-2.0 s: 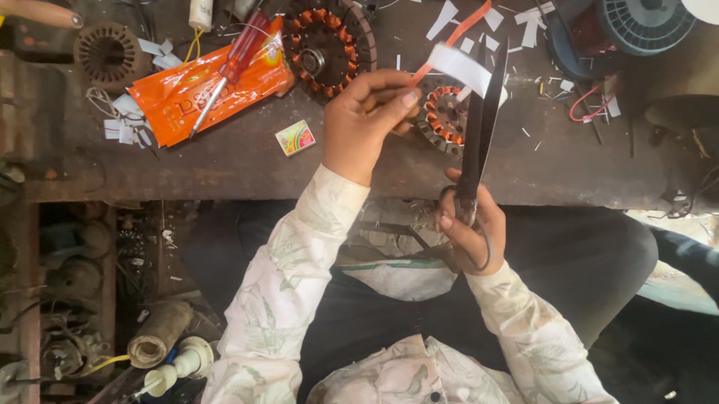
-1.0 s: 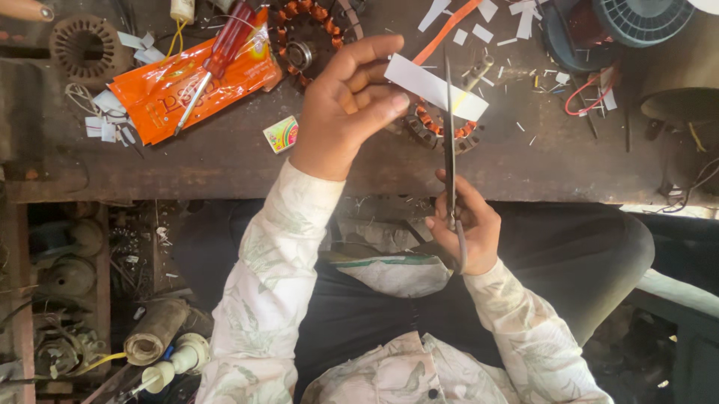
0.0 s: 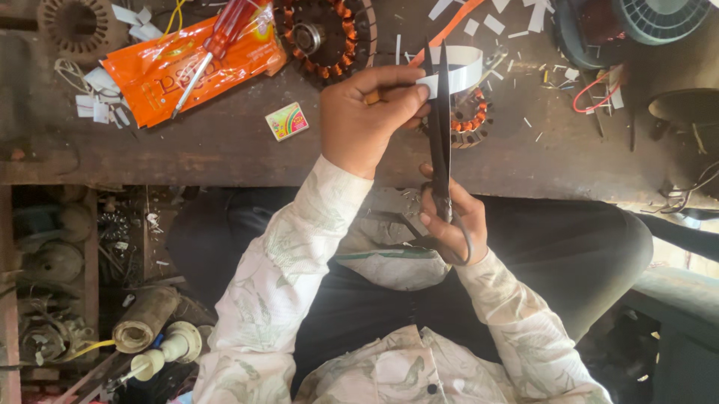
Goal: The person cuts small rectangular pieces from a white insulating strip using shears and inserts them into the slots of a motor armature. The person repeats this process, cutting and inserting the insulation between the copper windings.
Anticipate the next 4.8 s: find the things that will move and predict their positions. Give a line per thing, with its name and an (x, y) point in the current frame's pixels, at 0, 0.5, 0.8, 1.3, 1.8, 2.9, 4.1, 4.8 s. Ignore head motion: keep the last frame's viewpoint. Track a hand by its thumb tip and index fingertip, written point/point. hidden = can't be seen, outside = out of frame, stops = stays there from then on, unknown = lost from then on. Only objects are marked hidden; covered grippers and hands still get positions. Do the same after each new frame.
long white insulating strip: (467, 65) (475, 44) stops
left hand: (419, 94)/(418, 75) (404, 78)/(410, 59) (408, 84)/(406, 53) (408, 84)/(407, 67) (400, 79)/(403, 56) (404, 84)/(402, 70) (402, 82)/(408, 65) (405, 87)/(404, 74)

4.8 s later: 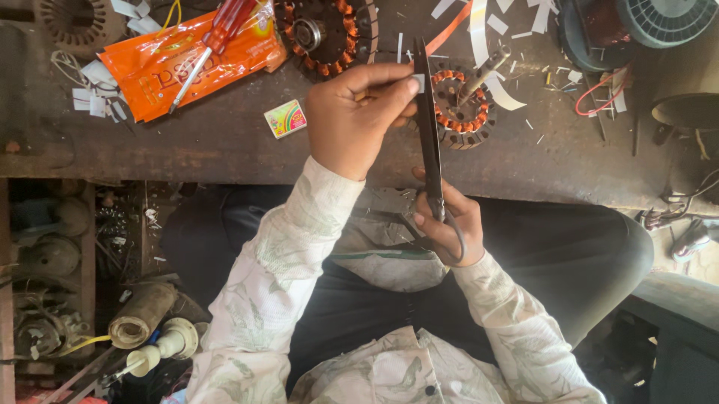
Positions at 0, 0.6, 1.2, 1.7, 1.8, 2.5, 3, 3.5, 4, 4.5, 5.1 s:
large black metal shears: (431, 160) (427, 163) (564, 83) (566, 59) stops
small white insulation piece: (418, 83) (411, 80) (412, 71) (430, 90) (443, 104) (481, 169) (467, 163) (476, 163) (469, 155) (473, 164) (464, 166)
left hand: (410, 83)/(409, 70) (407, 83)/(405, 71) (406, 73)/(402, 67) (422, 95)/(423, 82) (435, 108)/(438, 94) (474, 170)/(473, 161) (458, 156)/(455, 155) (461, 159)/(463, 150) (464, 158)/(462, 145) (458, 163)/(464, 156) (455, 160)/(453, 155)
right hand: (416, 221)/(417, 170) (415, 223)/(415, 175) (550, 120)/(586, 85) (568, 98)/(576, 75) (538, 116)/(551, 93) (483, 172)/(494, 167) (471, 170)/(477, 159) (474, 167)/(486, 161) (478, 157)/(489, 146) (479, 164)/(487, 162) (467, 170)/(476, 161)

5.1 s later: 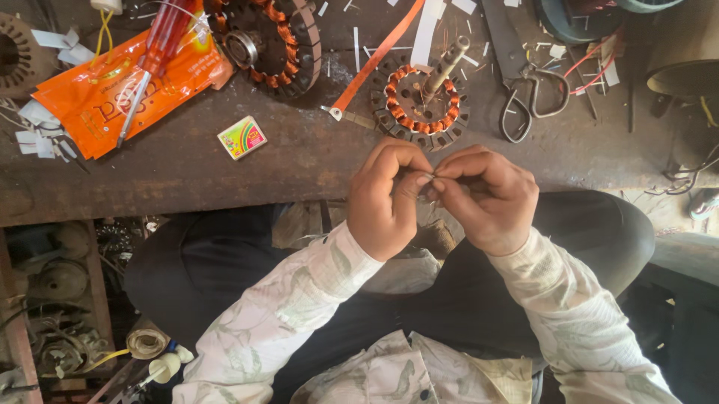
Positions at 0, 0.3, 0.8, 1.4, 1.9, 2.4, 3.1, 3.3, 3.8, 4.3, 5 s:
copper-wound armature with shaft: (420, 102) (420, 102) (416, 115) (393, 104) (409, 112) (415, 117) (423, 130) (427, 130) (321, 152) (253, 197) (432, 137)
small white insulation piece: (434, 176) (446, 167) (438, 171) (428, 177) (441, 158) (454, 139) (455, 141) (462, 140) hidden hidden (444, 146)
left hand: (423, 171)/(421, 166) (423, 156)/(425, 146) (384, 96)/(373, 72) (355, 87)/(355, 75) (378, 95)/(377, 82) (407, 128)/(397, 90) (421, 149)/(429, 111) (428, 145)/(438, 109) (360, 147)/(356, 122) (253, 206)/(234, 189) (428, 151)/(436, 114)
right hand: (438, 180)/(446, 170) (450, 166)/(470, 156) (449, 160)/(459, 154) (479, 135)/(486, 117) (421, 165)/(426, 151) (457, 151)/(463, 142) (453, 144)/(463, 132) (462, 142)/(473, 134) (374, 189)/(361, 172) (309, 211)/(290, 203) (442, 154)/(452, 151)

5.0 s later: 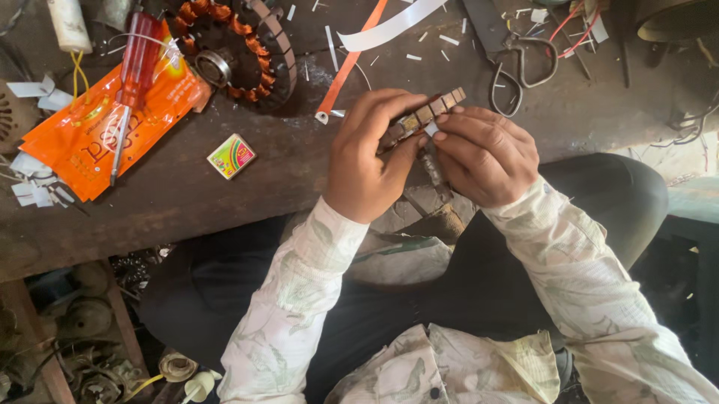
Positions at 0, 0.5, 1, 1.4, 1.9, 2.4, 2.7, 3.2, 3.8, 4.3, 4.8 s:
copper-wound armature with shaft: (418, 121) (420, 121) (424, 121) (423, 119) (425, 122) (423, 126) (424, 126) (412, 120) (403, 113) (402, 122) (397, 126)
left hand: (417, 136)/(419, 97) (418, 138)/(421, 97) (420, 137)/(426, 98) (420, 135)/(427, 95) (427, 141)/(430, 98) (440, 144)/(425, 107) (439, 137)/(427, 107) (426, 132)/(407, 98) (416, 126)/(397, 99) (409, 133)/(412, 95) (402, 129)/(406, 90)
right hand: (433, 136)/(441, 132) (433, 135)/(441, 132) (439, 135)/(443, 123) (437, 130)/(441, 120) (450, 127)/(461, 111) (447, 139)/(448, 92) (442, 133)/(447, 98) (433, 135)/(449, 81) (423, 126)/(439, 82) (420, 122)/(438, 116) (417, 126)/(427, 119)

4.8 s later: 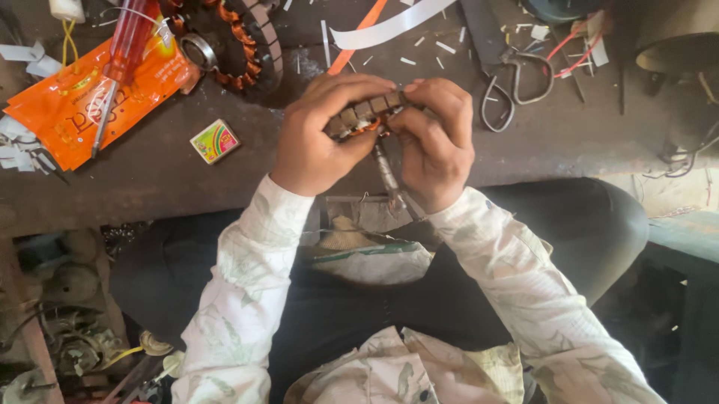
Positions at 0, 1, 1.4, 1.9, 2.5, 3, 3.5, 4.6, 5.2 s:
large black metal shears: (491, 49) (491, 49) (491, 49) (491, 49) (498, 58) (590, 67) (486, 178) stops
long white insulating strip: (394, 26) (394, 26) (394, 26) (394, 26) (379, 17) (413, 9) outside (509, 75) (477, 43)
copper-wound armature with shaft: (368, 118) (378, 90) (390, 105) (420, 154) stops
left hand: (377, 123)/(380, 83) (365, 99)/(368, 86) (370, 105)/(345, 48) (368, 83)/(356, 41) (343, 26)/outside (377, 13)/(374, 2) (430, 36)/outside (442, 64)/(448, 37) (462, 78)/(458, 51)
right hand: (392, 121)/(399, 114) (408, 117)/(405, 97) (433, 88)/(430, 79) (491, 79)/(495, 69) (508, 112)/(533, 63) (599, 140)/(591, 82) (516, 276)/(459, 183) (457, 242)/(451, 178) (450, 236)/(450, 177)

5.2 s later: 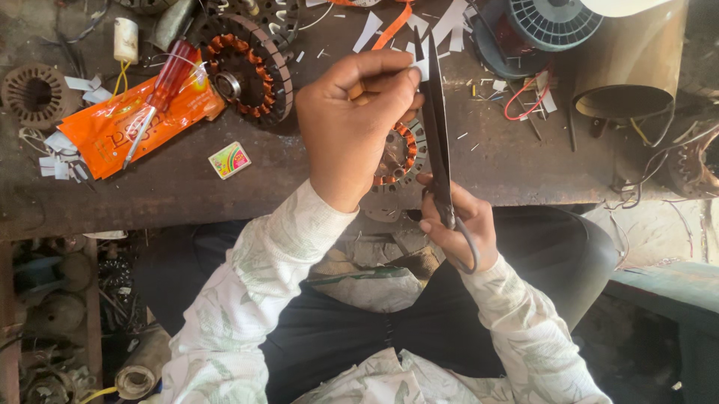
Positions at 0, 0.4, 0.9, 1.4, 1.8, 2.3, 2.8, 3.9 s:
large black metal shears: (439, 166) (452, 158) (469, 110) (458, 81) stops
small white insulation piece: (420, 71) (416, 69) (408, 71) (428, 104) (441, 113) (435, 119) (445, 121) (450, 131)
left hand: (410, 78)/(407, 61) (404, 76)/(399, 54) (400, 72)/(403, 56) (420, 104)/(405, 54) (430, 115)/(433, 109) (426, 116)/(421, 114) (433, 119)/(433, 117) (436, 127)/(443, 122)
right hand: (422, 229)/(421, 180) (433, 212)/(439, 167) (465, 149)/(484, 121) (430, 111)/(431, 93) (447, 116)/(453, 110) (440, 125)/(444, 118) (444, 130)/(454, 121) (456, 131)/(458, 130)

